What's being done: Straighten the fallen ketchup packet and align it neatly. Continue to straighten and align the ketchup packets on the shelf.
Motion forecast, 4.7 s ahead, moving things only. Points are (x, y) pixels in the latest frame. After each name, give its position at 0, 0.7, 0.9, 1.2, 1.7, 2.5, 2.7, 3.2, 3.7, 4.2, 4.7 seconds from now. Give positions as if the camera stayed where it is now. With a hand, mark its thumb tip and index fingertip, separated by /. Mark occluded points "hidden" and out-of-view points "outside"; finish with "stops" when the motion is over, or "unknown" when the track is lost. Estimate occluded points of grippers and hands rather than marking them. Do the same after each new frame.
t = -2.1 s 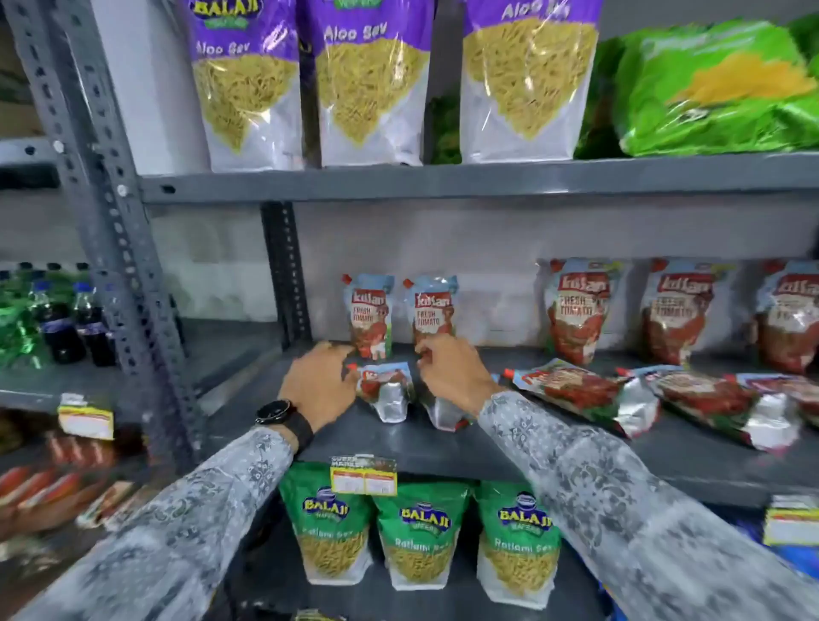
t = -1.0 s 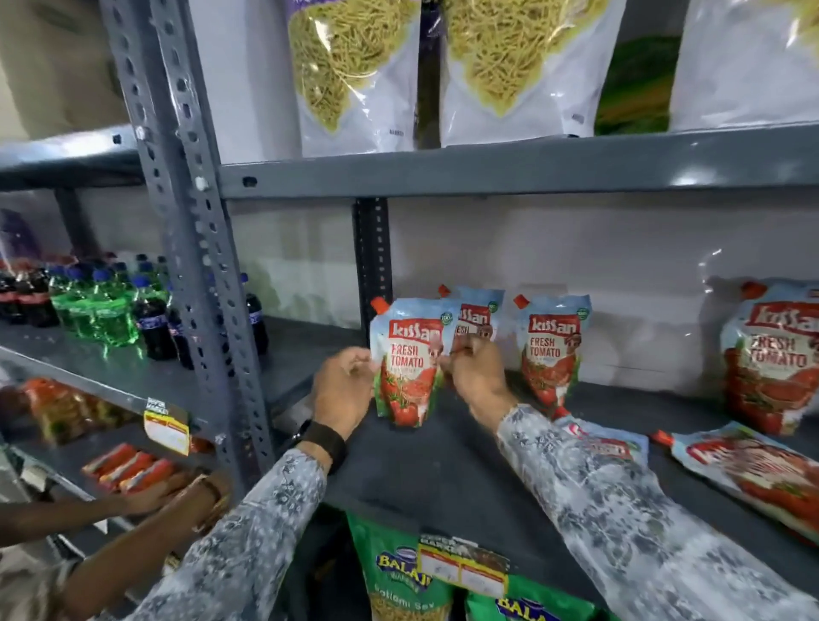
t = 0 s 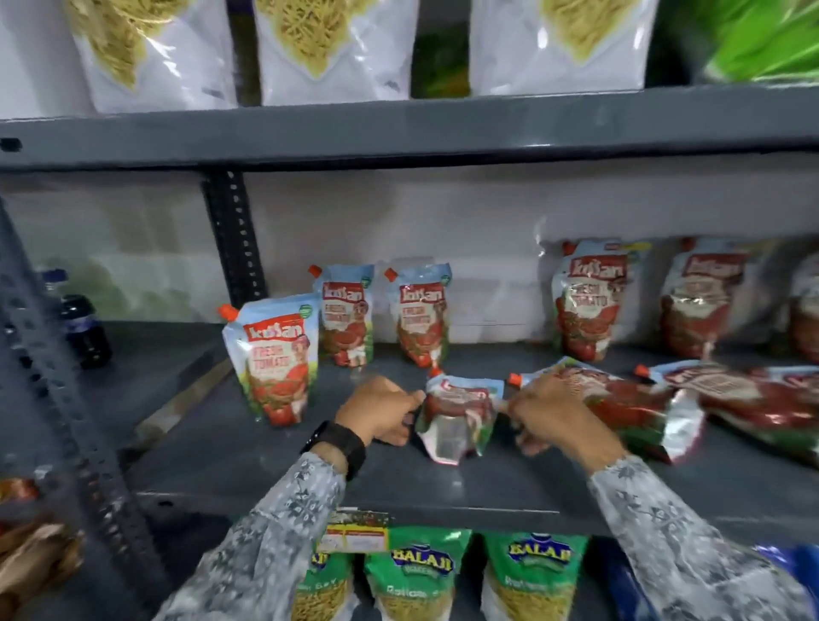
small Kissan ketchup pouch: (458, 415) (441, 345) (439, 364) stops
large Kissan ketchup pouch: (621, 407) (621, 407) (621, 407) (621, 407) (614, 406) (603, 330) (592, 353) (598, 348) stops
large Kissan ketchup pouch: (742, 401) (742, 401) (742, 401) (742, 401) (742, 401) (742, 401) (742, 401) (742, 401) (746, 407) (759, 337) (795, 346)
left hand: (423, 394)/(416, 410) (406, 364)/(407, 353) (406, 384)/(408, 371) (397, 372)/(397, 362) (585, 397)/(569, 429) (591, 346)/(566, 337) (578, 369)/(556, 358) (654, 378)/(653, 376) (758, 400)/(726, 401) (759, 347)/(723, 339) outside/(804, 350)
right hand: (507, 410)/(510, 421) (470, 360)/(475, 359) (469, 376)/(471, 375) (543, 365)/(534, 346) (638, 374)/(631, 375) (639, 341)/(640, 330) (626, 368)/(621, 358) (762, 337)/(743, 329) (785, 396)/(770, 396) (795, 353)/(798, 334) outside

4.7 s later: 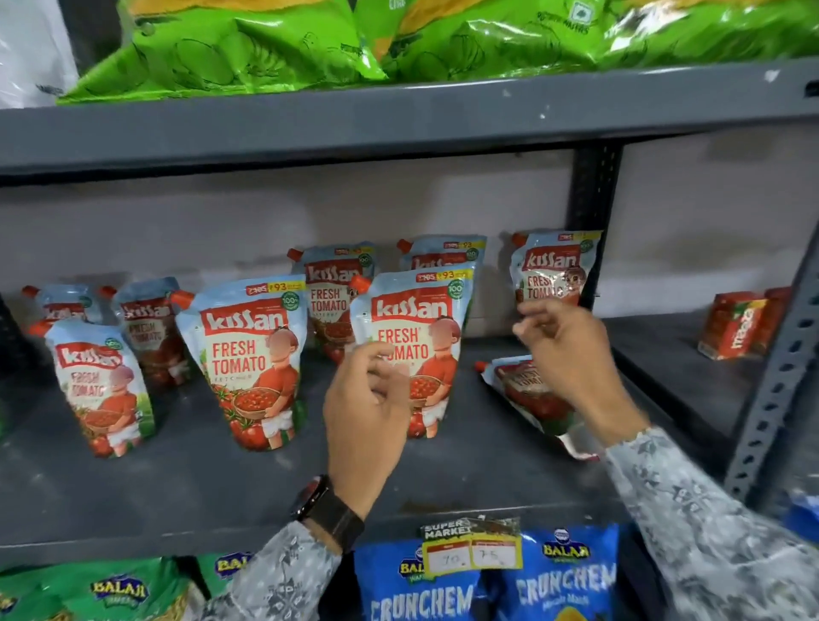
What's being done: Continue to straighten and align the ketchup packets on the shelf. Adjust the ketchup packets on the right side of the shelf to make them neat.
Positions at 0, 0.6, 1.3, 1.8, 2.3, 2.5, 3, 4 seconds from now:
large Kissan ketchup pouch: (416, 346) (416, 346) (416, 346) (416, 346) (416, 346) (416, 346) (413, 352) (468, 351)
large Kissan ketchup pouch: (537, 399) (561, 400) (550, 349) (592, 342) (590, 341) (596, 345) stops
left hand: (404, 363)/(395, 351) (532, 400)/(526, 392) (537, 391)/(510, 350) (589, 390)/(580, 351) (562, 398)/(523, 353) (447, 392)/(434, 372) (394, 389)/(377, 355) (429, 387)/(410, 359)
right hand: (519, 330)/(516, 313) (566, 376)/(572, 370) (570, 394)/(584, 353) (623, 384)/(634, 348) (620, 399)/(658, 373) (559, 415)/(575, 390) (425, 404)/(443, 353) (500, 399)/(518, 385)

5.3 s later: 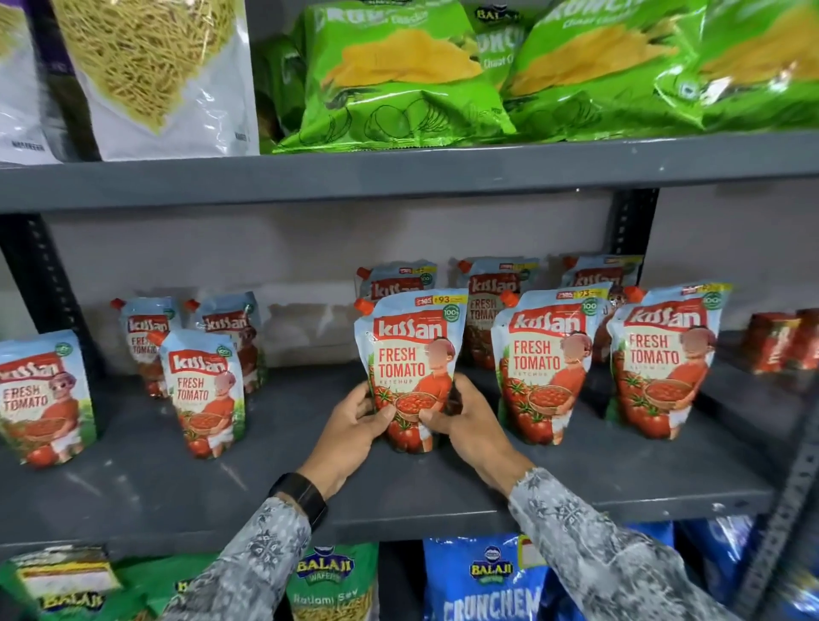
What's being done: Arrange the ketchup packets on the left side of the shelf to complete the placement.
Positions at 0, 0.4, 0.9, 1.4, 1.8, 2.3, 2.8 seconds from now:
small Kissan ketchup pouch: (41, 398) (41, 398) (41, 398) (41, 398) (41, 398) (65, 397) (117, 397)
small Kissan ketchup pouch: (205, 392) (205, 392) (205, 392) (194, 395) (180, 397) stops
left hand: (394, 409)/(392, 382) (386, 412)/(374, 385) (173, 412)/(165, 392) (173, 433)/(173, 400) (144, 437)/(148, 394) (6, 432)/outside (56, 435)/(65, 409)
right hand: (418, 416)/(427, 382) (424, 421)/(446, 393) (237, 438)/(262, 401) (198, 434)/(215, 403) (192, 429)/(219, 403) (35, 435)/(78, 391) (83, 434)/(106, 408)

